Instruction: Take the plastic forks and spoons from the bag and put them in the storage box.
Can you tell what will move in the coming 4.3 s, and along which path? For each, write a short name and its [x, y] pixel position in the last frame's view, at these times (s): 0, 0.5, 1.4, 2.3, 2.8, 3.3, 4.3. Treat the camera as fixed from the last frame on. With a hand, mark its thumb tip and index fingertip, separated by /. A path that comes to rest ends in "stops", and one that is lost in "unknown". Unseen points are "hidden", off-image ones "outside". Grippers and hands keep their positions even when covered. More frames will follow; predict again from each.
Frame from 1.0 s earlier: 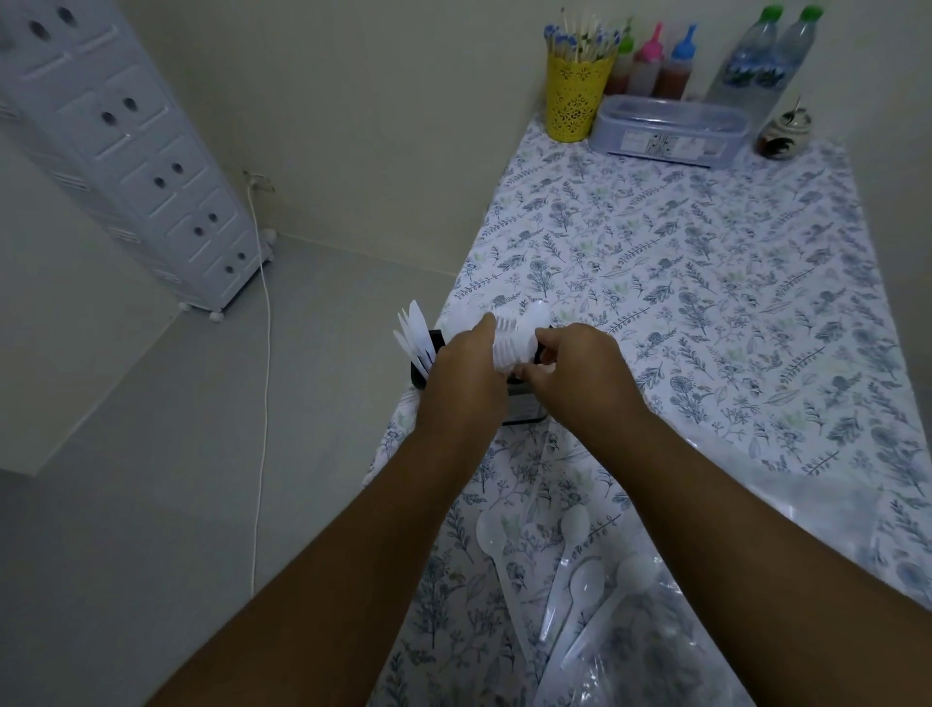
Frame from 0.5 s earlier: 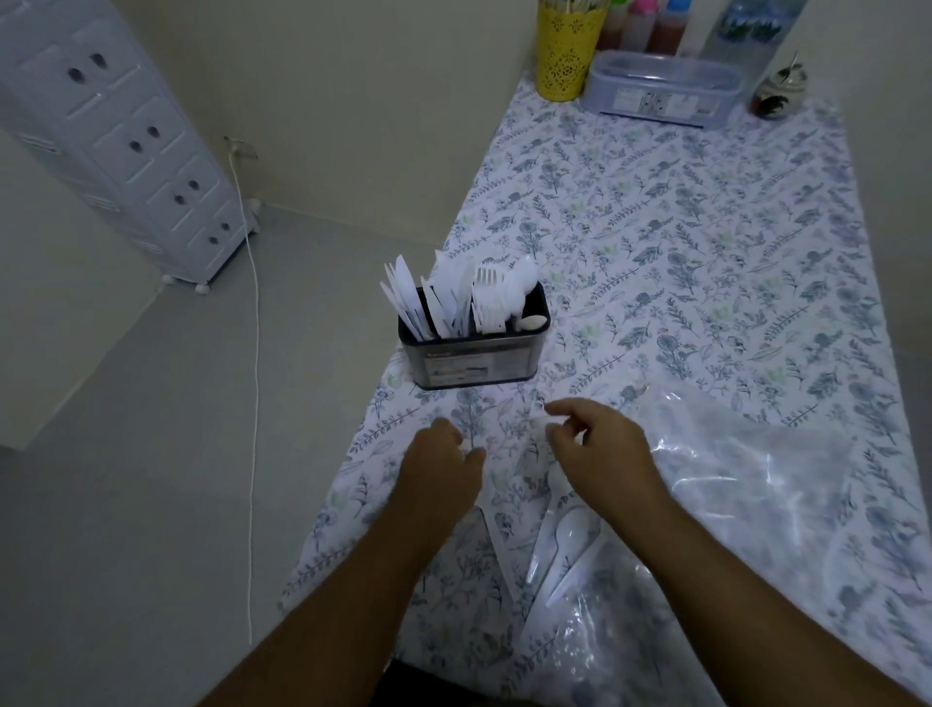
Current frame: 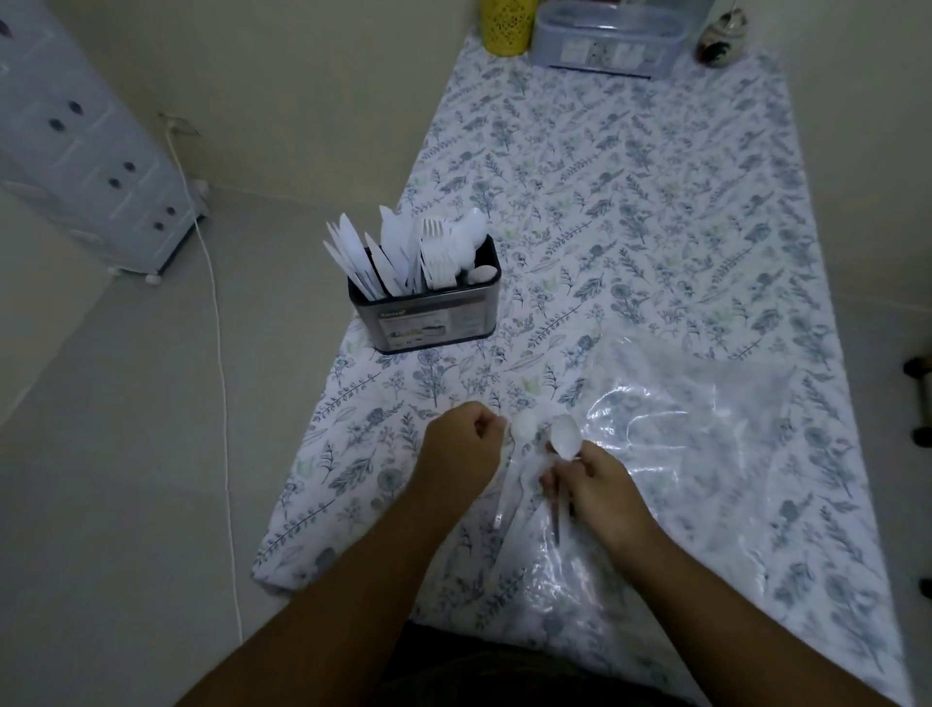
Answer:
white plastic spoon: [564, 474] [598, 501] [590, 496] [611, 533] [645, 531] [625, 498] [524, 283]
white plastic spoon: [513, 461] [503, 451] [595, 499] [618, 536] [652, 533] [632, 501] [527, 282]
white plastic spoon: [521, 513] [521, 513] [521, 513] [612, 530] [649, 532] [629, 500] [525, 283]
white plastic spoon: hidden hidden hidden hidden [564, 489] [601, 488] [528, 281]
left hand: [505, 418]/[497, 431] [505, 471]/[496, 460] [515, 447]/[518, 452] [598, 484]/[595, 487] [562, 477]/[555, 470] [591, 472]/[587, 452] [523, 264]/[533, 254]
right hand: [560, 464]/[547, 475] [588, 476]/[576, 479] [584, 462]/[569, 468] [604, 471]/[591, 481] [641, 490]/[628, 490] [633, 474]/[609, 468] [528, 289]/[536, 250]

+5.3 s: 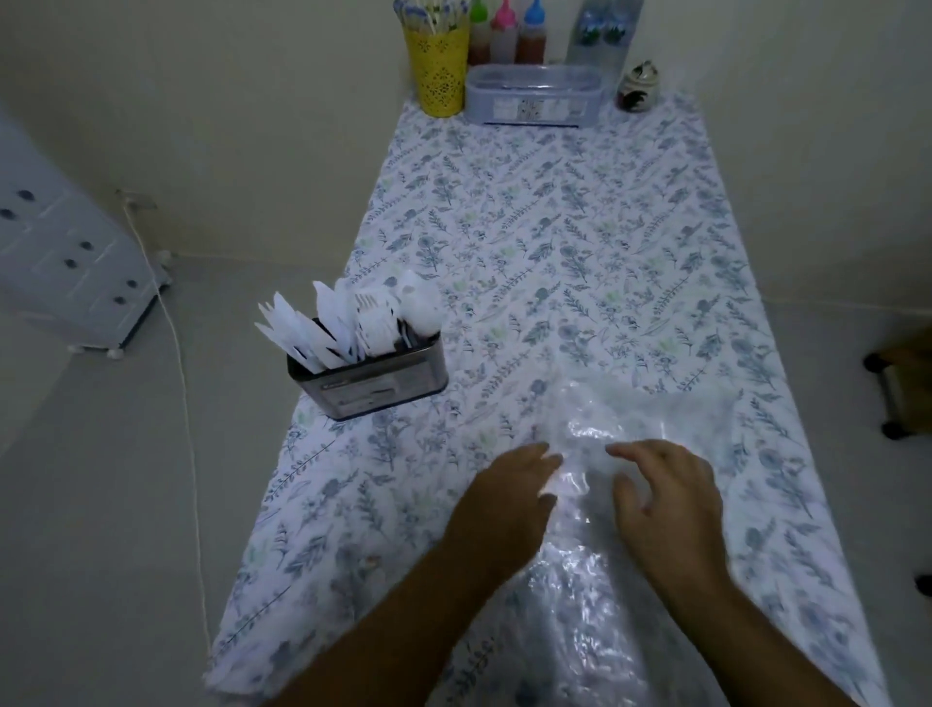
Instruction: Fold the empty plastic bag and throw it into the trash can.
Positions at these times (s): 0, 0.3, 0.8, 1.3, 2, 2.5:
clear plastic bag: [604, 532] [604, 574] [595, 586] [608, 580] [587, 641] [769, 668]
left hand: [552, 496]/[555, 448] [570, 619]/[573, 563] [591, 535]/[559, 407] [535, 497]/[528, 507] [530, 534]/[517, 538] [696, 567]/[687, 484]
right hand: [621, 477]/[610, 453] [649, 630]/[657, 583] [631, 533]/[671, 448] [720, 548]/[703, 556] [687, 620]/[700, 629] outside

